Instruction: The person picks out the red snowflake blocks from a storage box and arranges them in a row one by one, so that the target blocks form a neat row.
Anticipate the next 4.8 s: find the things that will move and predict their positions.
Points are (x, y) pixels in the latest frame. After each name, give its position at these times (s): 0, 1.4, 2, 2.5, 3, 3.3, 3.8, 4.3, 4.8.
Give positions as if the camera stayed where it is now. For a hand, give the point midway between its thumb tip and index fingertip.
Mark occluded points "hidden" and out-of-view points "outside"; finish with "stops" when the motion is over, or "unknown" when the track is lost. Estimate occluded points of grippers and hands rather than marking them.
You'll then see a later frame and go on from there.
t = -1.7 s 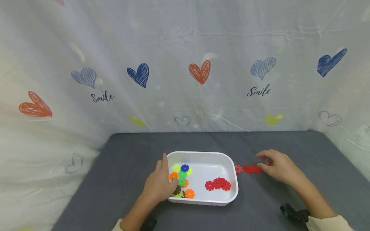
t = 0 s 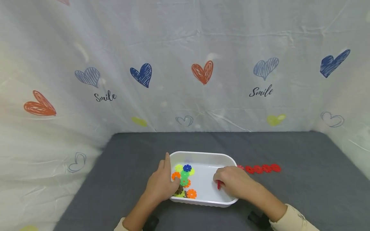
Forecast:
red snowflake block: (219, 185) (221, 174) (227, 166) (239, 160) (253, 156) (269, 155) (287, 163) (285, 167) (284, 166)
right hand: (221, 185) (215, 176) (228, 166) (240, 161) (255, 155) (270, 155) (290, 161) (285, 167) (282, 167)

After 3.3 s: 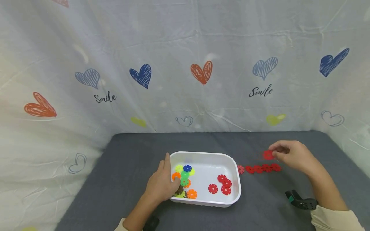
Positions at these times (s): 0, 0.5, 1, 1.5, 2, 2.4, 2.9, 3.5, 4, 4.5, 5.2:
red snowflake block: (269, 155) (287, 163) (285, 167) stops
red snowflake block: (213, 189) (213, 189) (213, 189) (213, 189) (213, 189) (213, 189) (213, 189) (219, 190) (223, 192) (222, 190) (222, 179)
right hand: (270, 154) (290, 160) (285, 167) (282, 167) (271, 161) (236, 170) (212, 195) (220, 193) (223, 195) (223, 193) (219, 181)

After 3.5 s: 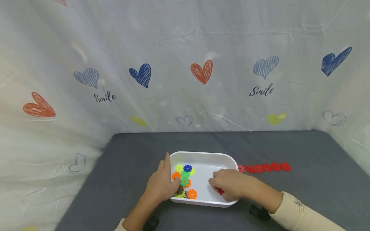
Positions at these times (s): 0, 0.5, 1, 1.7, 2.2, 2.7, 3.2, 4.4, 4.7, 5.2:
red snowflake block: (220, 191) (223, 192) (222, 190) (222, 179) (225, 173) (234, 168) (250, 166) (290, 161) (296, 166) (296, 167)
right hand: (221, 193) (224, 196) (224, 194) (219, 181) (224, 174) (234, 169) (250, 165) (293, 160) (299, 164) (299, 164)

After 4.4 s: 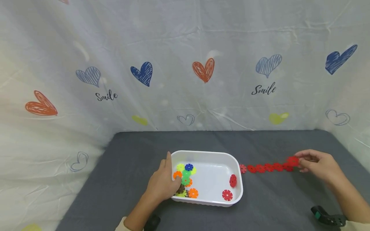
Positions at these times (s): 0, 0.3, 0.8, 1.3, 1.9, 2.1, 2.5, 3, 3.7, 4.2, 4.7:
red snowflake block: (293, 161) (299, 166) stops
red snowflake block: (227, 195) (227, 195) (227, 195) (227, 195) (227, 195) (227, 195) (227, 195) (227, 195) (223, 193) (219, 190) (216, 187)
right hand: (296, 160) (302, 164) (302, 164) (297, 165) (300, 166) (288, 163) (241, 172) (224, 197) (224, 195) (216, 190) (213, 188)

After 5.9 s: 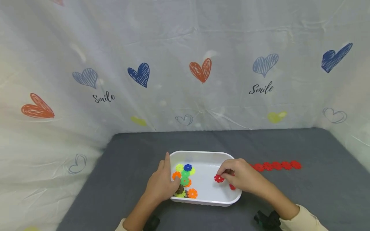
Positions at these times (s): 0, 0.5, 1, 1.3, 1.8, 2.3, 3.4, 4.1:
red snowflake block: (219, 178) (224, 174) (232, 169) (243, 164) (260, 160) (277, 158) (308, 164) (306, 164)
right hand: (219, 177) (224, 174) (233, 168) (244, 163) (262, 157) (279, 155) (313, 161) (309, 160)

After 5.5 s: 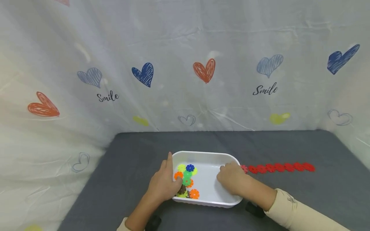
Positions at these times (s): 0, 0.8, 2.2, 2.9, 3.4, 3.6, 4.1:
red snowflake block: hidden (218, 169) (231, 162) (257, 159) (291, 155) (301, 156) (322, 164)
right hand: (225, 183) (214, 170) (232, 162) (260, 158) (292, 154) (303, 154) (330, 161)

